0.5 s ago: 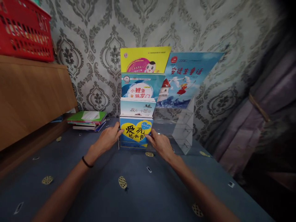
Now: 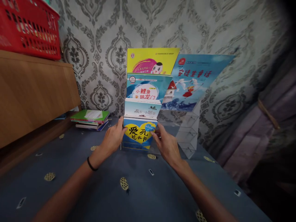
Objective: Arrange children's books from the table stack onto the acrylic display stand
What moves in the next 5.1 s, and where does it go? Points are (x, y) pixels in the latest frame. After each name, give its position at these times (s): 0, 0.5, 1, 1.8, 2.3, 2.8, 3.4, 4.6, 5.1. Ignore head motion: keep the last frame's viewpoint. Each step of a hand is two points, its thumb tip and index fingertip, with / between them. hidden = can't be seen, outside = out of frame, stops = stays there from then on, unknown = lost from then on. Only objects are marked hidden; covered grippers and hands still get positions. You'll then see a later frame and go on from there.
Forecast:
left hand: (124, 128)/(124, 117) (124, 128)/(124, 116) (124, 128)/(125, 115) (110, 127)/(120, 122) (114, 129)/(124, 118) (118, 131)/(126, 119) (105, 127)/(115, 124) (98, 121)/(97, 118) (101, 124)/(102, 117)
right hand: (152, 132)/(152, 123) (153, 132)/(152, 123) (153, 132)/(153, 124) (150, 141)/(155, 133) (151, 133)/(159, 121) (147, 131)/(152, 119) (144, 153)/(152, 147) (144, 156)/(147, 153) (144, 161)/(142, 157)

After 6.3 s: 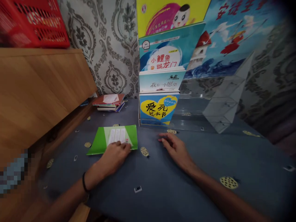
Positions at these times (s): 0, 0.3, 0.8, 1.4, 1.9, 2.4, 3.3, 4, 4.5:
green picture puzzle book: (114, 139) (121, 146) (122, 147) (123, 147) (123, 147) (125, 149) (125, 147) stops
left hand: (129, 152)/(129, 150) (138, 163)/(138, 157) (116, 141)/(120, 135) (116, 142)/(119, 135) (104, 137)/(110, 134) (104, 135)/(111, 134) (104, 135)/(110, 134) (100, 127)/(107, 127) (98, 126)/(106, 127)
right hand: (162, 139)/(158, 136) (158, 143)/(153, 142) (127, 145)/(123, 139) (117, 147)/(119, 134) (116, 151)/(113, 145) (96, 177)/(91, 168) (95, 170)/(91, 162) (96, 158)/(94, 149) (96, 153)/(97, 142)

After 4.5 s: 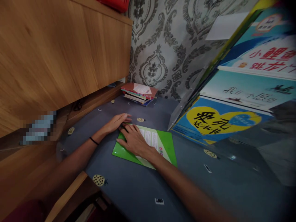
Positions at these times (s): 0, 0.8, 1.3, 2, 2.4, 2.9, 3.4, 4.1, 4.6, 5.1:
left hand: (128, 113)/(132, 117) (130, 118)/(132, 120) (131, 124)/(133, 124) (132, 130)/(133, 128) (144, 136)/(143, 131) (152, 137)/(149, 134) (156, 137)/(160, 134) (162, 138)/(171, 135) (161, 143)/(174, 140) (162, 152)/(176, 154)
right hand: (116, 139)/(118, 129) (119, 137)/(123, 128) (130, 138)/(130, 128) (160, 145)/(160, 136) (160, 145)/(161, 135) (170, 143)/(167, 134) (179, 143)/(175, 130) (179, 142)/(178, 129) (179, 142)/(178, 129) (177, 143)/(171, 133)

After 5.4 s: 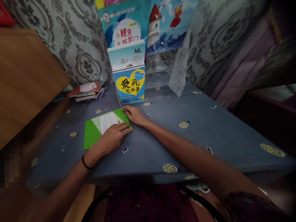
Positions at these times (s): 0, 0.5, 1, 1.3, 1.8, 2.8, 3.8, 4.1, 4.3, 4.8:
green picture puzzle book: (108, 128) (106, 127) (103, 123) (99, 121) (108, 128) (117, 134) (119, 135) stops
left hand: (123, 133)/(133, 129) (112, 138)/(116, 128) (104, 134)/(115, 125) (90, 117)/(91, 103) (89, 122)/(85, 116) (101, 132)/(97, 119) (103, 134)/(96, 118) (102, 134)/(95, 119) (103, 134)/(95, 119) (102, 133)/(100, 122)
right hand: (127, 112)/(120, 110) (126, 119)/(121, 119) (123, 115)/(123, 120) (136, 97)/(126, 103) (118, 118)/(115, 113) (100, 139)/(96, 133) (95, 140)/(95, 126) (101, 134)/(103, 121) (104, 129)/(107, 119) (117, 114)/(115, 111)

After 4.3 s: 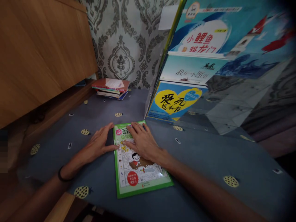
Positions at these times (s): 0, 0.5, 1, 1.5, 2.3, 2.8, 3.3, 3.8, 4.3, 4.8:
left hand: (118, 146)/(114, 123) (118, 146)/(118, 129) (147, 135)/(149, 129) (150, 141)/(152, 135) (160, 168)/(163, 159) (162, 188)/(168, 178) (154, 185)/(161, 179) (118, 167)/(125, 155) (119, 167)/(125, 154) (118, 157)/(119, 141)
right hand: (122, 141)/(127, 127) (142, 128)/(138, 121) (152, 119)/(144, 116) (149, 120)/(143, 120) (147, 122)/(142, 122) (143, 131)/(139, 126) (155, 154)/(149, 144) outside/(102, 198) (160, 216)/(158, 181) (154, 179)/(150, 158)

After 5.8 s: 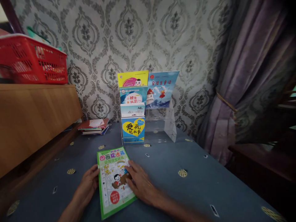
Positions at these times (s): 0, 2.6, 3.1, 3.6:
green picture puzzle book: (117, 178) hidden hidden (140, 147)

